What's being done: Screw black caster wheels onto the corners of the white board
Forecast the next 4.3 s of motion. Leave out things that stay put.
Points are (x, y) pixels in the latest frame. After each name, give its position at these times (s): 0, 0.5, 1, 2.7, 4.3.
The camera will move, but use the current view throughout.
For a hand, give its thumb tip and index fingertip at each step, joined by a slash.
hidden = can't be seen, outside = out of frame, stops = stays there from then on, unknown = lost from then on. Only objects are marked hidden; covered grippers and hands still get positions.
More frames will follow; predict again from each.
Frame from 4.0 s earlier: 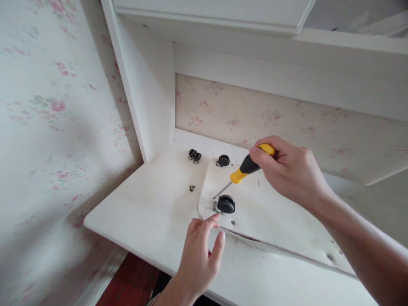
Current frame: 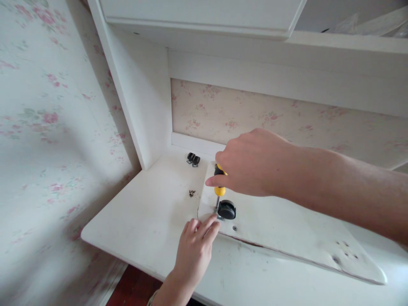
right hand: (210, 181)/(233, 175) (227, 185)/(223, 179) (213, 174)/(224, 175) (213, 171)/(223, 167) (211, 173)/(216, 165)

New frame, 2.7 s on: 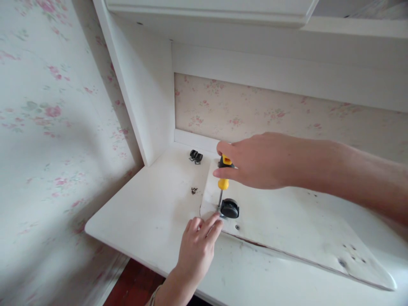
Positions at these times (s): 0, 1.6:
right hand: (218, 168)/(228, 165) (215, 171)/(221, 162)

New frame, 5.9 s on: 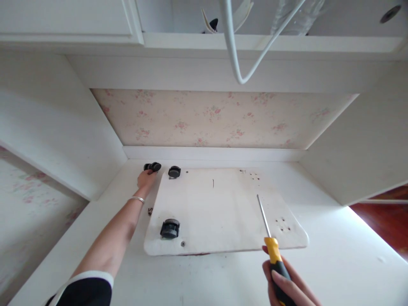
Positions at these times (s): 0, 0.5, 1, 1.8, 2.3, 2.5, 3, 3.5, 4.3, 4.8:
yellow and black screwdriver: hidden (329, 222) (295, 210) (285, 201) (285, 197) (285, 196) (283, 193) (281, 192) (283, 193) (284, 194)
black caster wheel: (156, 167) (167, 161) (251, 170) (257, 173) stops
left hand: (157, 171)/(153, 171) (171, 171)/(167, 168) (249, 178)/(248, 177) (256, 180)/(255, 184) (257, 179)/(256, 183) stops

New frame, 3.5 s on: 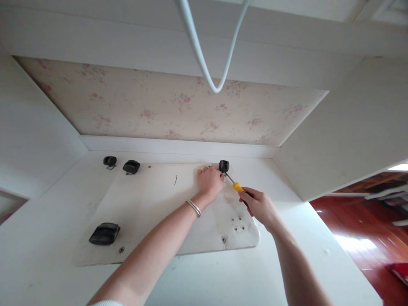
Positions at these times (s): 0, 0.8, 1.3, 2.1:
yellow and black screwdriver: (240, 190) (241, 192) (242, 193) (259, 211)
right hand: (240, 191)/(236, 196) (241, 193)/(239, 201) (243, 194)/(240, 201) (260, 210)/(258, 207)

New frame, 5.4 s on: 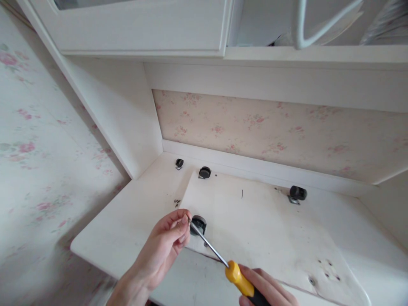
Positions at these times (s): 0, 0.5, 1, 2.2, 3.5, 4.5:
yellow and black screwdriver: hidden hidden (339, 292) (365, 196) (349, 188) (362, 195)
small dark screw: (189, 221) (202, 221) (256, 199) (315, 203) (311, 203) (309, 202)
left hand: (191, 219)/(192, 222) (203, 220)/(201, 228) (256, 213)/(251, 210) (314, 220)/(304, 212) stops

